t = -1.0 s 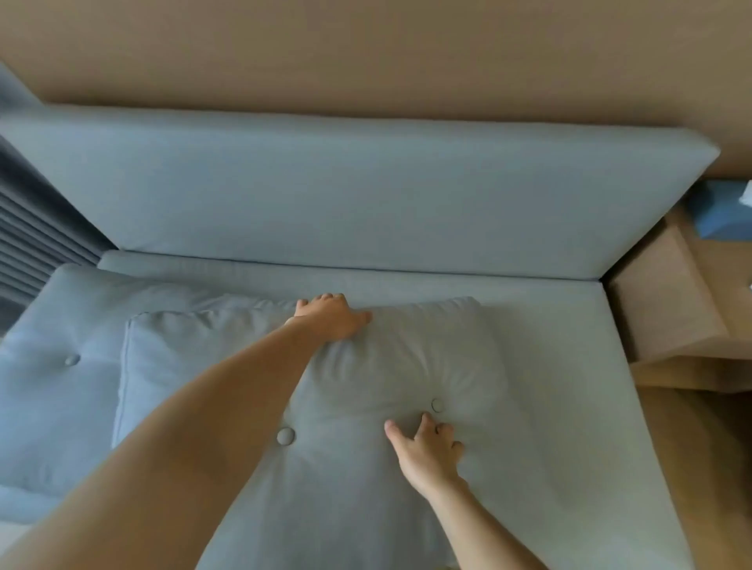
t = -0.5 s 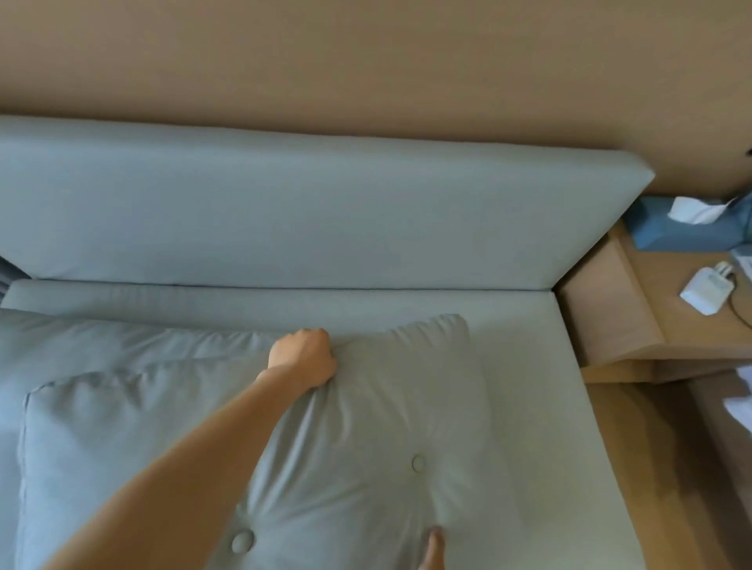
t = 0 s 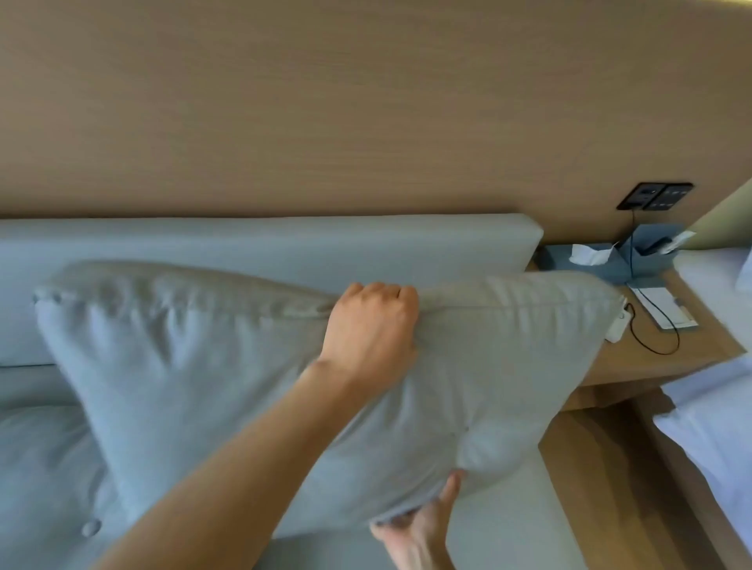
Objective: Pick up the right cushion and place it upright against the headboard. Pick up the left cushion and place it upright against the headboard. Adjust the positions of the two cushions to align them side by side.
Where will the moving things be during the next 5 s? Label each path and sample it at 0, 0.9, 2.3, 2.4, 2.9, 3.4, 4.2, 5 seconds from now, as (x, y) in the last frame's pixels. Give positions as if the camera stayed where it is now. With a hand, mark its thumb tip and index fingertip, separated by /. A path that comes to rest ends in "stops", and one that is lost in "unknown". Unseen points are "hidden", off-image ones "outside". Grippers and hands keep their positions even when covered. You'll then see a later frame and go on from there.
grey buttoned cushion: (335, 400) (401, 320) (270, 334) stops
grey buttoned cushion: (53, 494) hidden outside outside outside outside outside outside
left hand: (386, 337)/(392, 327) (427, 283)/(420, 273) outside outside outside outside outside outside
right hand: (451, 479)/(402, 461) (466, 332)/(437, 341) (5, 432)/(96, 414) (25, 427)/(99, 416) outside outside outside (124, 387)/(95, 382)

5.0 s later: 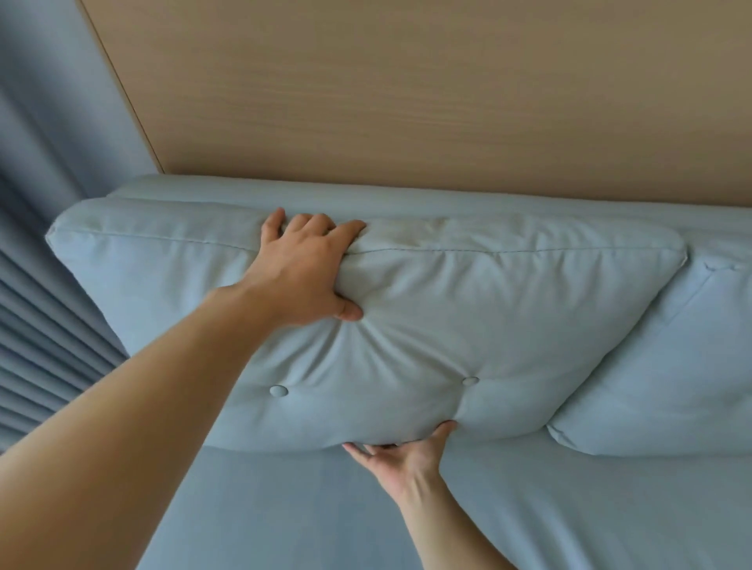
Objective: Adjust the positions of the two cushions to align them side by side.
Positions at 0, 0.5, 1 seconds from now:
grey buttoned cushion: (370, 329) (345, 327) (486, 325)
left hand: (363, 316)/(361, 220) (335, 322)/(328, 208) outside
right hand: (454, 408)/(389, 397) (434, 414)/(377, 421) (747, 462)/(671, 470)

